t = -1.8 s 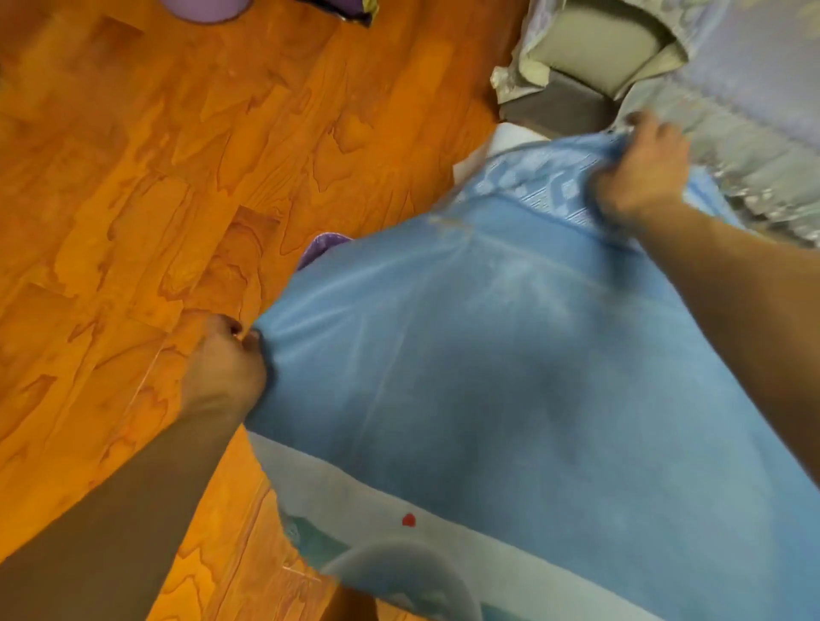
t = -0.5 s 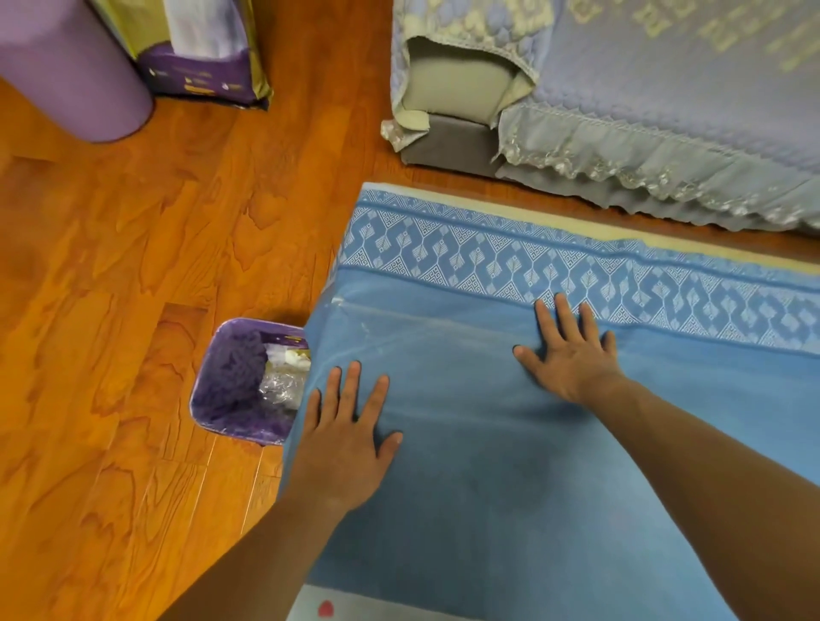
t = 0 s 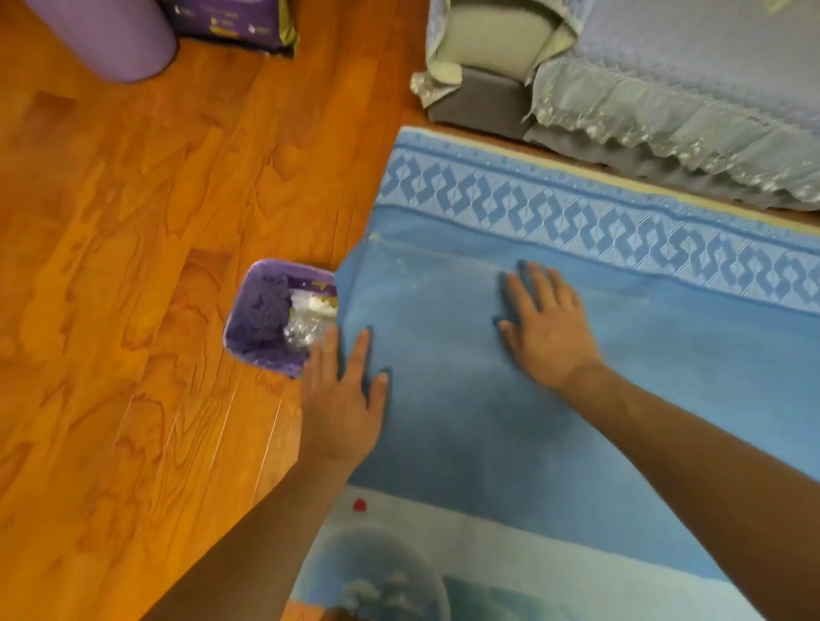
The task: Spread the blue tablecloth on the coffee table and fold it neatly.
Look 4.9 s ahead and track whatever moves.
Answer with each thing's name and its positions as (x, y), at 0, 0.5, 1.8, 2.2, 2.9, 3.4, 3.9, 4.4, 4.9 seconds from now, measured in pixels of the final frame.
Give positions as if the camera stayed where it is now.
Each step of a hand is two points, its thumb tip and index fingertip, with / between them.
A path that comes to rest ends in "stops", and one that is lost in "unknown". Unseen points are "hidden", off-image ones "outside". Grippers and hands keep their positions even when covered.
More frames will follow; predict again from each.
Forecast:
blue patterned tablecloth: (577, 410) (517, 390) (554, 447) (548, 475) (650, 460) (776, 492) outside outside outside
left hand: (382, 374)/(363, 333) (266, 535)/(287, 520) (116, 542)/(162, 506) (72, 534)/(90, 511) (241, 571)/(251, 572) outside outside/(770, 618) outside outside
right hand: (503, 318)/(515, 276) (413, 447)/(424, 398) outside/(478, 615) outside/(472, 614) outside outside outside outside outside

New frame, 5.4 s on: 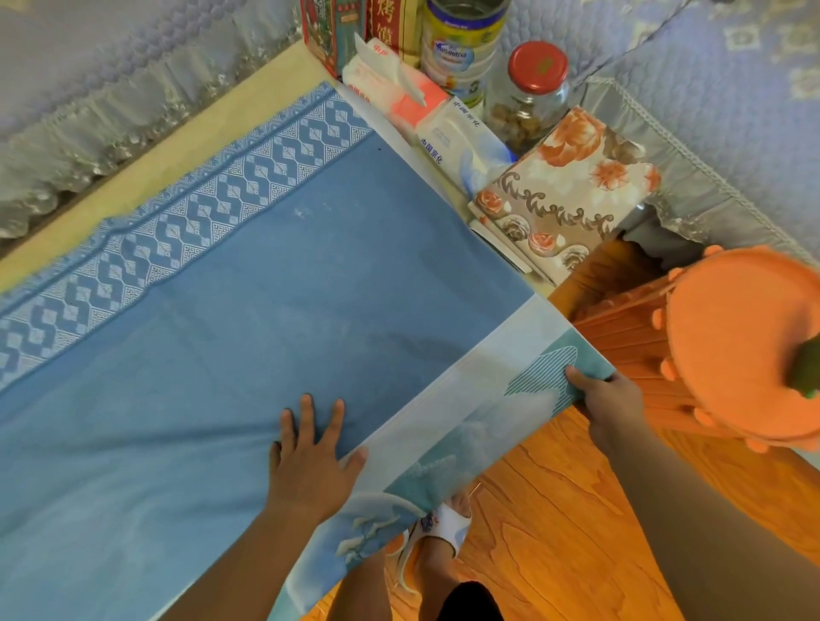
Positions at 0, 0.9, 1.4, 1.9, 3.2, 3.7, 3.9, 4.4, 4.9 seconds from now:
blue patterned tablecloth: (250, 365) (263, 361) (359, 369) (195, 332) (272, 296) (161, 298) (166, 298) (164, 289) (157, 296)
left hand: (363, 446)/(335, 397) (354, 443)/(347, 413) (438, 272)/(448, 272) (222, 126)/(234, 114) (273, 270)/(212, 245) (267, 267)/(202, 248) (270, 268)/(203, 250) (273, 265)/(207, 244) (272, 265)/(204, 243)
right hand: (565, 371)/(574, 364) (586, 378)/(584, 381) (632, 453)/(614, 438) (575, 332)/(575, 353) (316, 160)/(317, 160) (286, 174)/(287, 143) (294, 186)/(291, 148) stops

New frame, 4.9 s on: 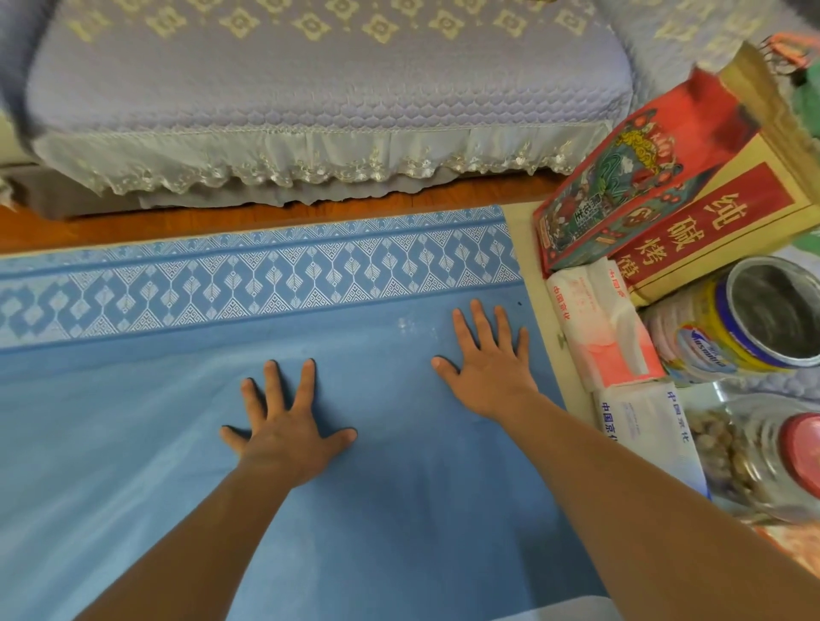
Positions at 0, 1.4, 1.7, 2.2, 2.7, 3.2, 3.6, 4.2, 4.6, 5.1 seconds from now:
blue patterned tablecloth: (224, 397) (336, 509) (293, 549) (132, 588) outside outside outside outside (163, 558) (184, 609)
left hand: (357, 427)/(309, 357) outside outside outside outside outside outside outside outside outside
right hand: (438, 356)/(461, 307) outside outside outside outside outside/(305, 618) outside/(225, 617) outside/(275, 592) (529, 594)/(545, 583) outside/(508, 585)

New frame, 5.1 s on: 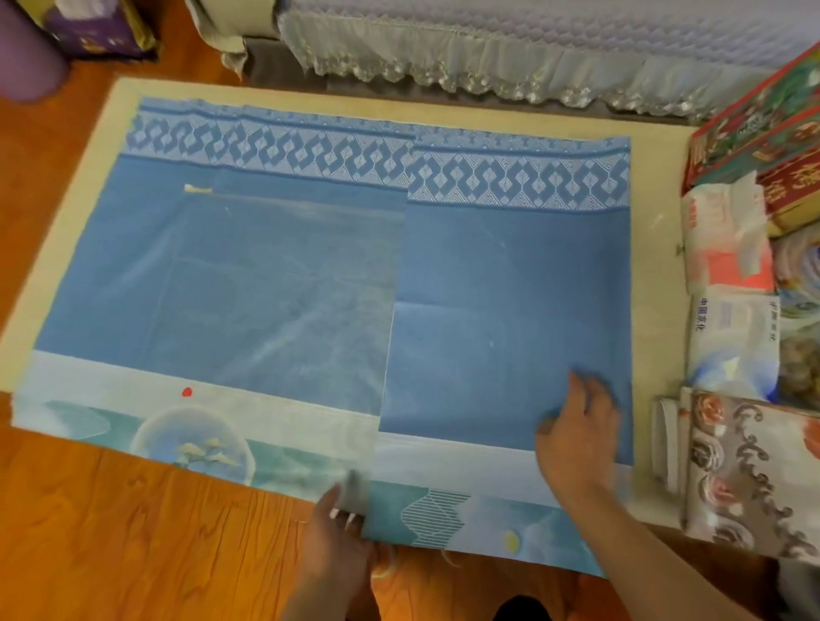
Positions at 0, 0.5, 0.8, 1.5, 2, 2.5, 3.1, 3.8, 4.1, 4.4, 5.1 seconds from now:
blue patterned tablecloth: (365, 320) (308, 302) (229, 281) (219, 278) (203, 284) (200, 275) (214, 276) (199, 235) (201, 221) (177, 226) (196, 218)
left hand: (352, 488)/(363, 483) (58, 424)/(83, 417) (15, 374)/(25, 369) (2, 408)/(15, 404) (29, 336)/(41, 359) outside/(9, 311) (17, 310)/(18, 322) (8, 312)/(11, 325) (14, 317)/(8, 328) (12, 299)/(9, 295) (123, 256)/(119, 236)
right hand: (555, 427)/(578, 383) (313, 364)/(325, 329) (188, 340)/(219, 305) (210, 346)/(241, 308) (169, 378)/(190, 355) (186, 339)/(212, 315) (190, 342)/(224, 308) (144, 233)/(162, 199) (107, 267)/(110, 251) (144, 134)/(159, 108) (148, 123)/(169, 97)

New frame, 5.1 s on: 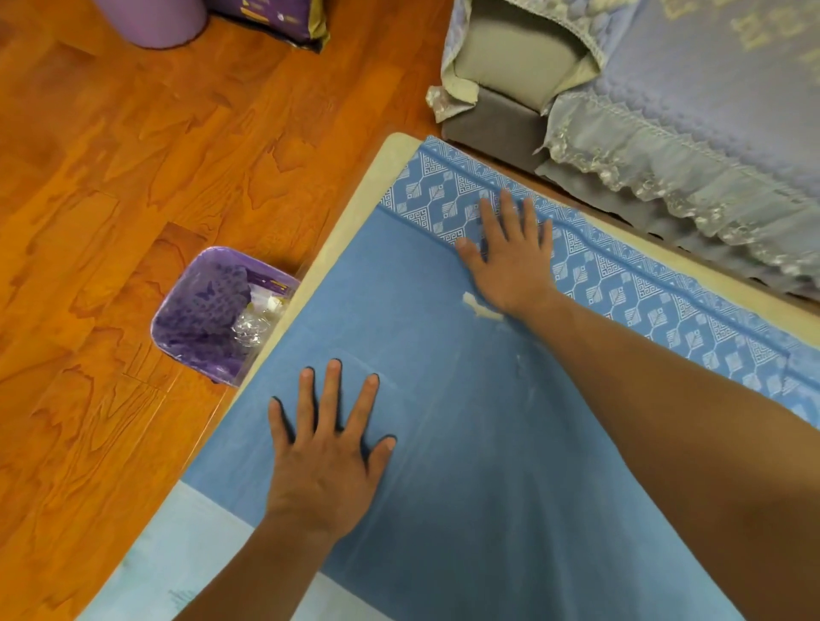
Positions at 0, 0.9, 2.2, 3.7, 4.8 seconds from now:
blue patterned tablecloth: (525, 423) (539, 528) (597, 559) (634, 473) (717, 572)
left hand: (384, 439)/(364, 385) (413, 458)/(397, 395) outside/(532, 604) (601, 363)/(593, 316) outside
right hand: (462, 237)/(485, 200) (590, 487)/(614, 437) outside (686, 403)/(704, 358) outside

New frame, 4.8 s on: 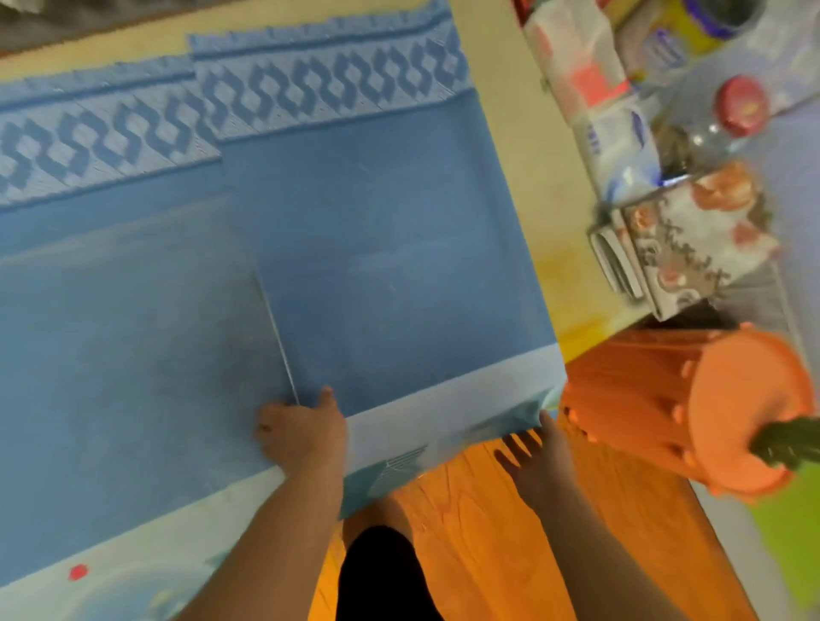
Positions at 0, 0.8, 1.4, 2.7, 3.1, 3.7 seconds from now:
blue patterned tablecloth: (269, 294) (129, 351) (26, 406) (351, 329) (413, 331) (403, 462)
left hand: (325, 388)/(277, 412) (84, 471)/(88, 471) outside unknown
right hand: (533, 411)/(526, 412) (425, 470)/(422, 461) (426, 469)/(415, 472) (494, 449)/(485, 431) (508, 457)/(498, 470) (534, 461)/(539, 438)

